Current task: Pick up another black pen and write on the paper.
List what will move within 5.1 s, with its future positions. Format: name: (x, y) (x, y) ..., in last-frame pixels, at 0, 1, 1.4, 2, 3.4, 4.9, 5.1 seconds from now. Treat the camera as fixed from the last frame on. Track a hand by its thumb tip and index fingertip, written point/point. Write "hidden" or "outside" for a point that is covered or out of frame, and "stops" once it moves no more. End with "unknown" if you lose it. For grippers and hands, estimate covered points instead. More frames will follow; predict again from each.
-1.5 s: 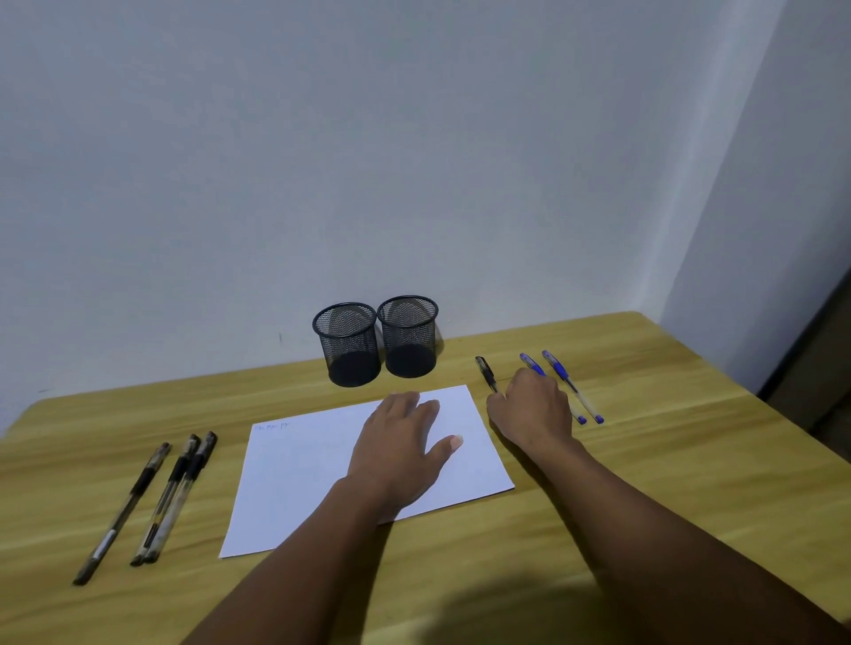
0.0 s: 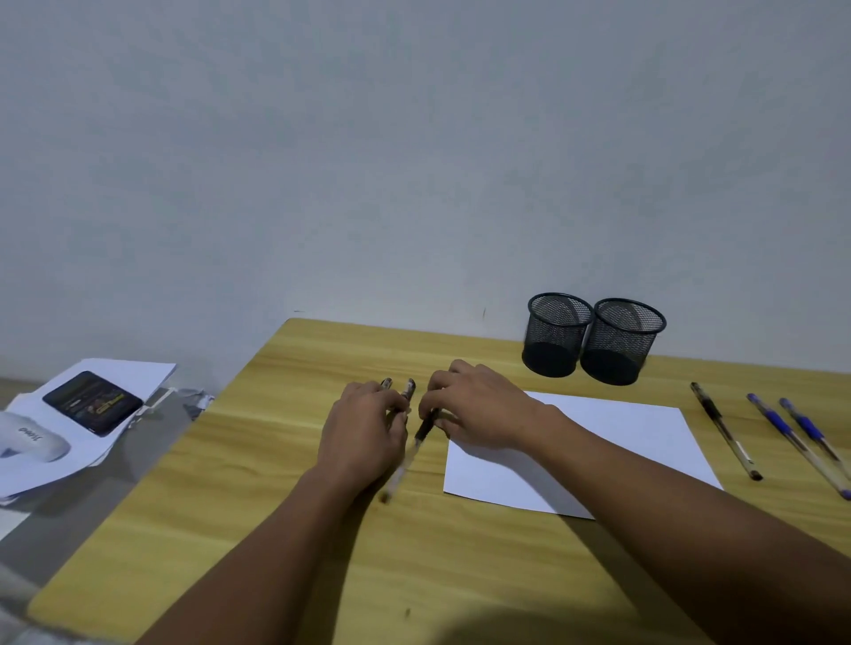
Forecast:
black gel pen: (410, 455) (445, 376) (484, 356) (531, 334) (540, 370) (550, 371) (557, 365)
left hand: (404, 411)/(409, 404) (445, 361)/(448, 359) (476, 372)/(476, 365) (515, 361)/(495, 394) (496, 412)/(485, 398) (494, 412)/(472, 402) (475, 405)/(470, 410)
right hand: (431, 417)/(419, 413) (478, 381)/(478, 391) (490, 320)/(496, 330) (500, 323)/(510, 347) (502, 381)/(511, 389) (512, 390)/(520, 392) (518, 375)/(531, 388)

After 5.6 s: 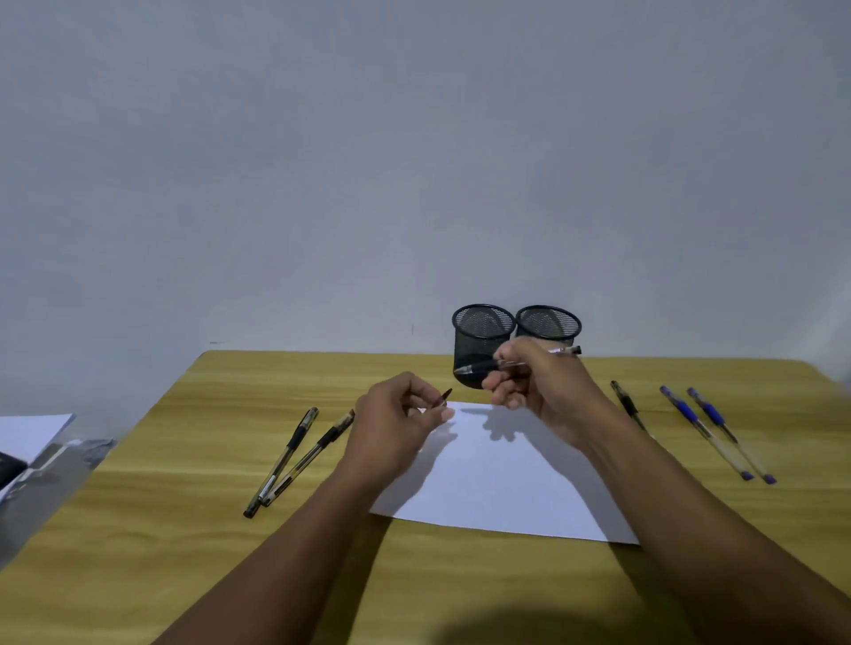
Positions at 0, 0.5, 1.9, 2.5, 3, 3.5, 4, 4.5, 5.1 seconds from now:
black gel pen: (519, 362) (548, 388) (668, 418) (669, 428) (671, 436) stops
black gel pen: (310, 456) (310, 456) (310, 456) (310, 456) (321, 446) (392, 384) (451, 385) (505, 320) (479, 386)
left hand: (450, 410)/(437, 404) (498, 422)/(490, 412) (598, 452)/(574, 416) (562, 423)/(543, 395) (311, 445)/(304, 434) (392, 393)/(373, 379) (427, 422)/(423, 423) (410, 414)/(405, 423) (424, 442)/(415, 441)
right hand: (500, 355)/(495, 361) (531, 380)/(531, 392) (681, 430)/(670, 430) (657, 397)/(645, 401) (368, 434)/(344, 417) (412, 387)/(413, 384) (429, 385)/(446, 400) (477, 327)/(469, 343) (450, 402)/(449, 408)

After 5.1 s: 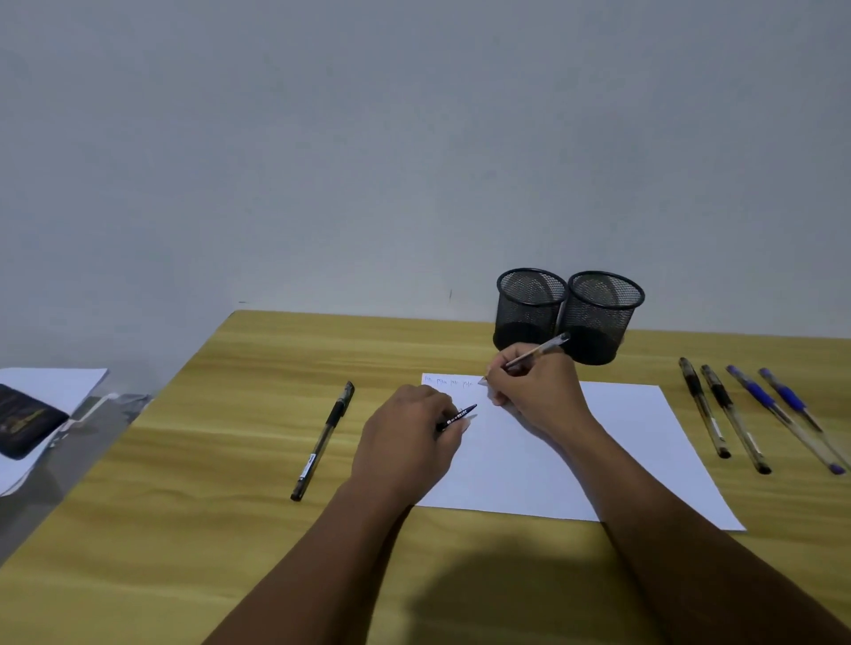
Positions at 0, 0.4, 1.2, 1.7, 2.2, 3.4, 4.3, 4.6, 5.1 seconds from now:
black gel pen: (735, 418) (735, 418) (735, 418) (735, 418) (735, 418) (735, 418) (735, 418) (735, 418) (719, 394)
black gel pen: (525, 358) (525, 360) (530, 361) (537, 359) (581, 337) (694, 380) (744, 417) (753, 404) (753, 404)
pair of blue gel pens: (798, 419) (798, 419) (798, 419) (798, 419) (798, 419) (798, 419) (798, 419) (820, 417) (802, 416)
left hand: (465, 415)/(454, 413) (465, 415)/(454, 413) (466, 416)/(454, 414) (466, 415)/(454, 414) (486, 379)/(481, 376) (651, 390)/(641, 369) (675, 434)/(642, 396) stops
right hand: (491, 374)/(491, 380) (491, 375)/(492, 382) (493, 382)/(494, 383) (499, 379)/(502, 383) (543, 344)/(537, 348) (724, 392)/(731, 398) (763, 424)/(767, 421) (774, 409)/(778, 421) (733, 411)/(740, 419)

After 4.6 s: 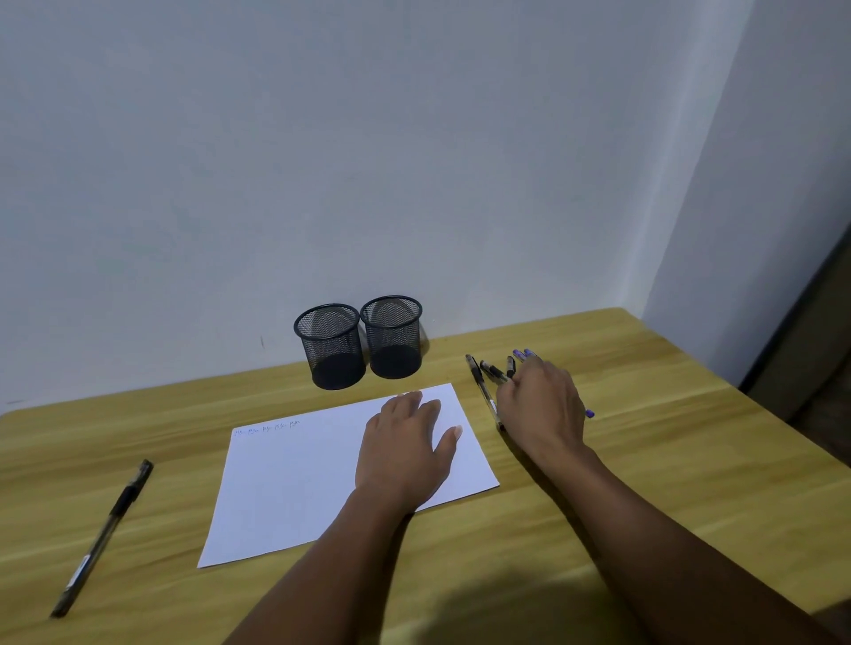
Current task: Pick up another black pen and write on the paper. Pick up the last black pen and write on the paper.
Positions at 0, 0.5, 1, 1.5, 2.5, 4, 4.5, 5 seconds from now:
black gel pen: (496, 375) (487, 380) (491, 389) (494, 398) stops
black gel pen: (102, 537) (102, 537) (102, 537) (127, 484) (154, 495) (345, 319) (361, 397) (325, 389)
left hand: (454, 424)/(435, 397) (455, 423)/(436, 397) (442, 413)/(428, 391) (106, 492)/(131, 474) (102, 486)/(111, 484) (203, 451)/(198, 491) (248, 462)/(244, 469) (250, 466)/(241, 473)
right hand: (521, 381)/(522, 391) (500, 390)/(508, 395) (483, 377)/(486, 384) (196, 466)/(176, 454) (193, 475)/(183, 471) (337, 314)/(333, 330) (335, 405)/(324, 414) (291, 402)/(306, 414)

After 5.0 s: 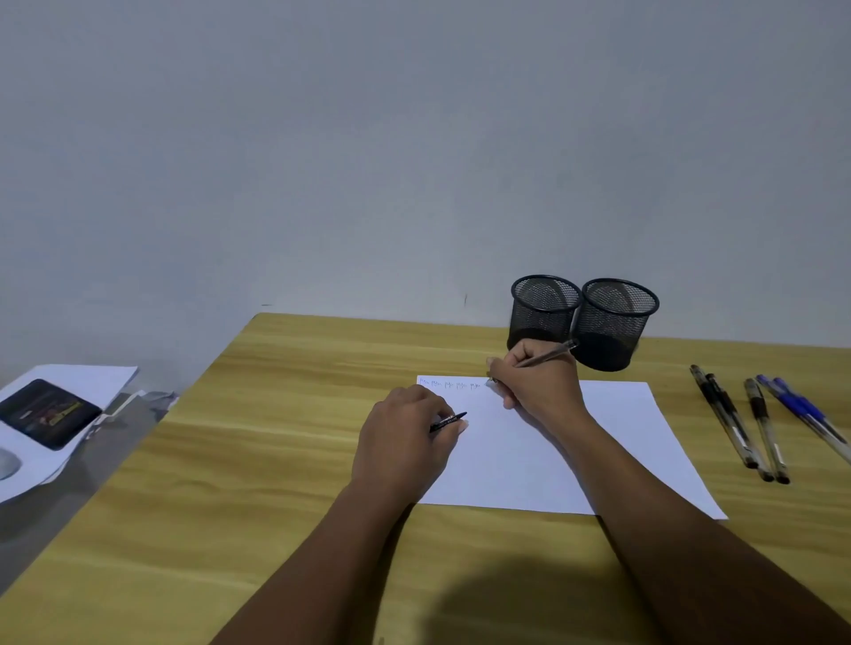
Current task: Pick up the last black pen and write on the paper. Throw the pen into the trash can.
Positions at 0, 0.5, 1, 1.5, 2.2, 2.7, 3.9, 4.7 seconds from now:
black gel pen: (533, 362) (534, 362) (546, 356) (517, 346) (494, 346) (464, 360) outside hidden
left hand: (463, 417)/(450, 420) (463, 417)/(450, 421) (459, 411)/(442, 429) (447, 371)/(440, 393) (454, 372)/(459, 387) (441, 393)/(436, 412) outside outside
right hand: (497, 365)/(511, 381) (500, 375)/(513, 383) (500, 349)/(515, 368) (493, 334)/(493, 350) (475, 331)/(478, 352) (439, 350)/(448, 366) outside/(42, 584) outside/(45, 583)

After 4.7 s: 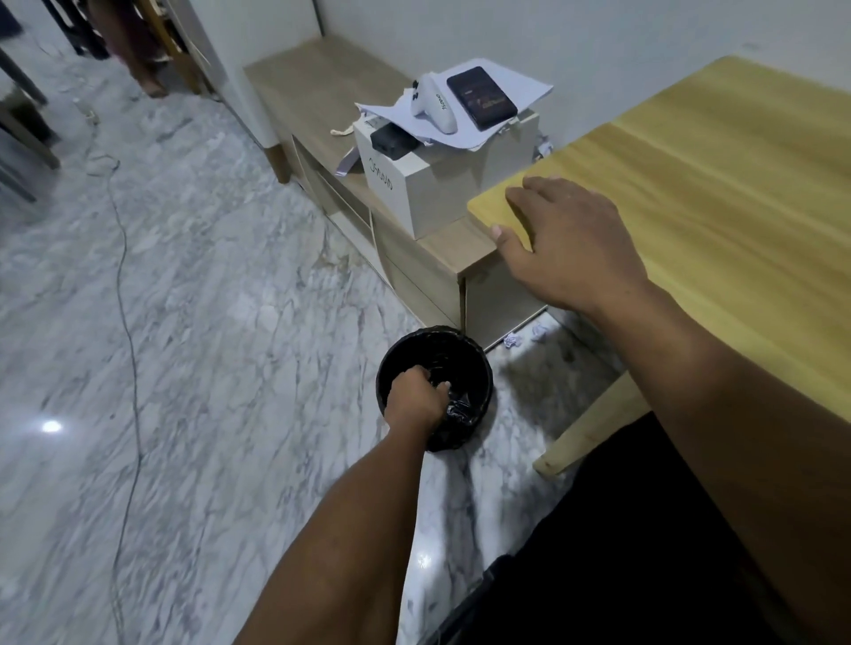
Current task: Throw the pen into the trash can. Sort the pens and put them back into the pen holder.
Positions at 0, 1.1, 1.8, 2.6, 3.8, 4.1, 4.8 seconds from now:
left hand: (446, 380)/(431, 382) outside outside outside outside outside outside
right hand: (503, 225)/(514, 195) outside outside outside outside outside outside

